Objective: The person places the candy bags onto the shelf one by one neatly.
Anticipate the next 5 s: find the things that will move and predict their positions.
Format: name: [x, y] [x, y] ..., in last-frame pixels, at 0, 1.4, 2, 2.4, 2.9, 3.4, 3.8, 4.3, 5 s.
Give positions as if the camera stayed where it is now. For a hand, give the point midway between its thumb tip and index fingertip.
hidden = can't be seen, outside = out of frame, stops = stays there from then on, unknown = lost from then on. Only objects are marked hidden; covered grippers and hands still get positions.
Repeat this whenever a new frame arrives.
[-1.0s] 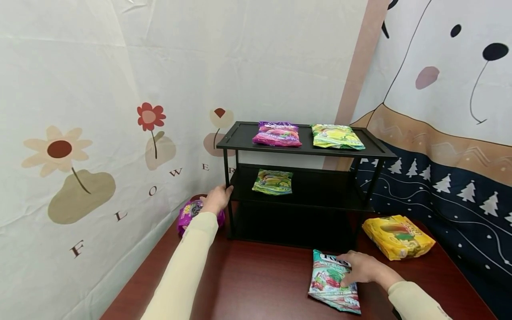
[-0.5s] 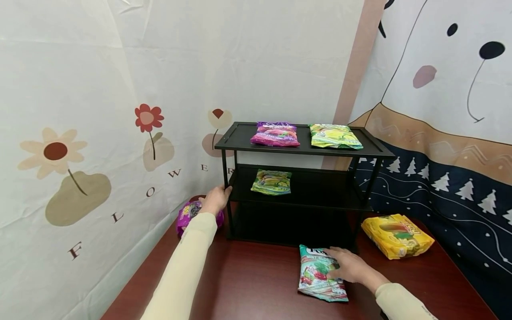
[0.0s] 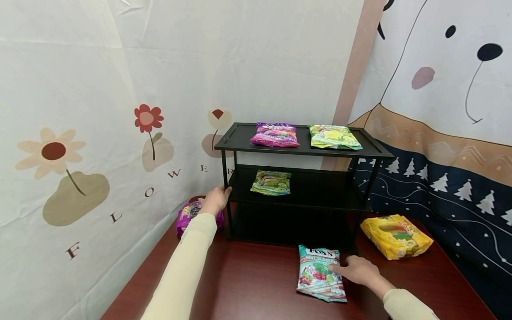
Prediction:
teal Fox's candy bag: [321, 274] [312, 256] [310, 230] [317, 213] [326, 197] [327, 200] [327, 198] [329, 198] [327, 192]
right hand: [331, 267] [313, 246] [318, 226] [327, 209] [337, 192] [337, 189] [320, 201] [316, 213] [313, 212]

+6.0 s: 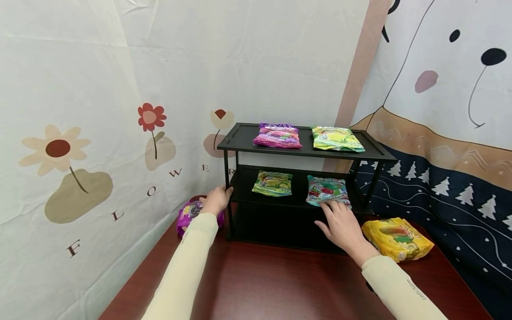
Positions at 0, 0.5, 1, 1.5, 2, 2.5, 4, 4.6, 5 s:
yellow mango gummy bag: [398, 238] [398, 238] [398, 238] [398, 238] [398, 238] [399, 238] [399, 254] stops
right hand: [312, 213] [312, 214] [313, 215] [319, 218] [337, 234] [370, 238] [398, 256] [414, 262] [414, 266]

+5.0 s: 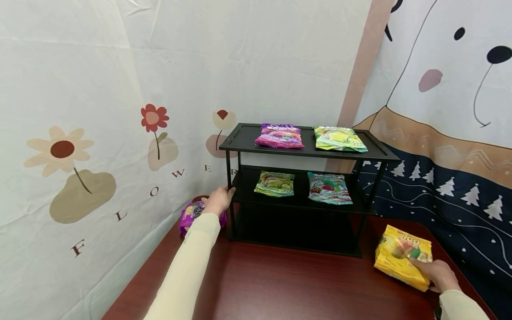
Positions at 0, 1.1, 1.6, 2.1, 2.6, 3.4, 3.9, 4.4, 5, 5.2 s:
yellow mango gummy bag: [403, 257] hidden [398, 258] [402, 255] [400, 251] [356, 255] [340, 255] [329, 241] [323, 234] [323, 234]

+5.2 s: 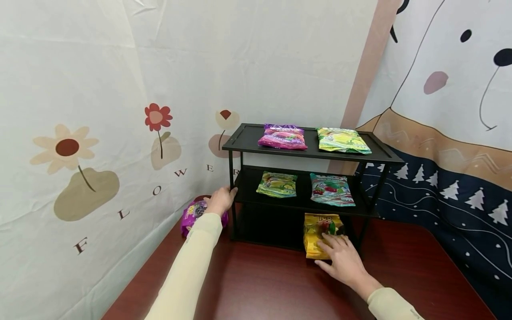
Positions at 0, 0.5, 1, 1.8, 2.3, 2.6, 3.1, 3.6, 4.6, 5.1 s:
right hand: [311, 252] [314, 247] [313, 249] [314, 254] [313, 253] [313, 250] [317, 239] [340, 218] [372, 201] [366, 203]

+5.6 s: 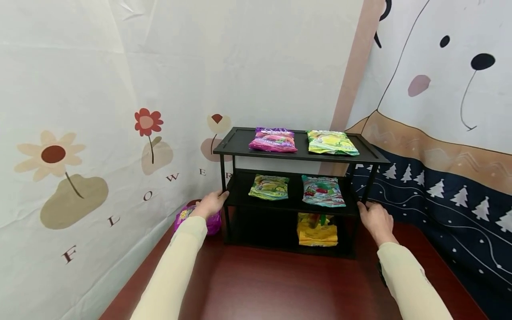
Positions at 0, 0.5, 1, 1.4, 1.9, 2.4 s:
purple grape gummy bag: [195, 220] [195, 220] [197, 219] [197, 221] [197, 229] [192, 230]
left hand: [217, 190] [197, 202] [197, 224] [199, 229] [186, 230] [195, 220]

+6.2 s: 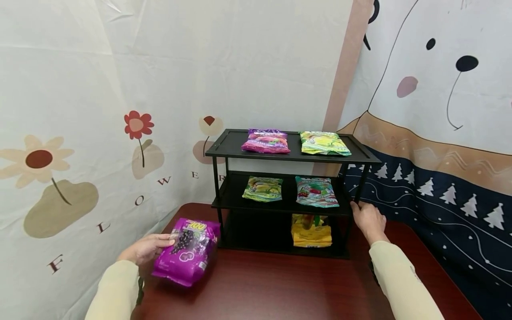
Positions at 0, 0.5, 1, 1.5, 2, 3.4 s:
purple grape gummy bag: hidden [209, 252] [229, 249] [244, 240] [250, 238] [251, 237]

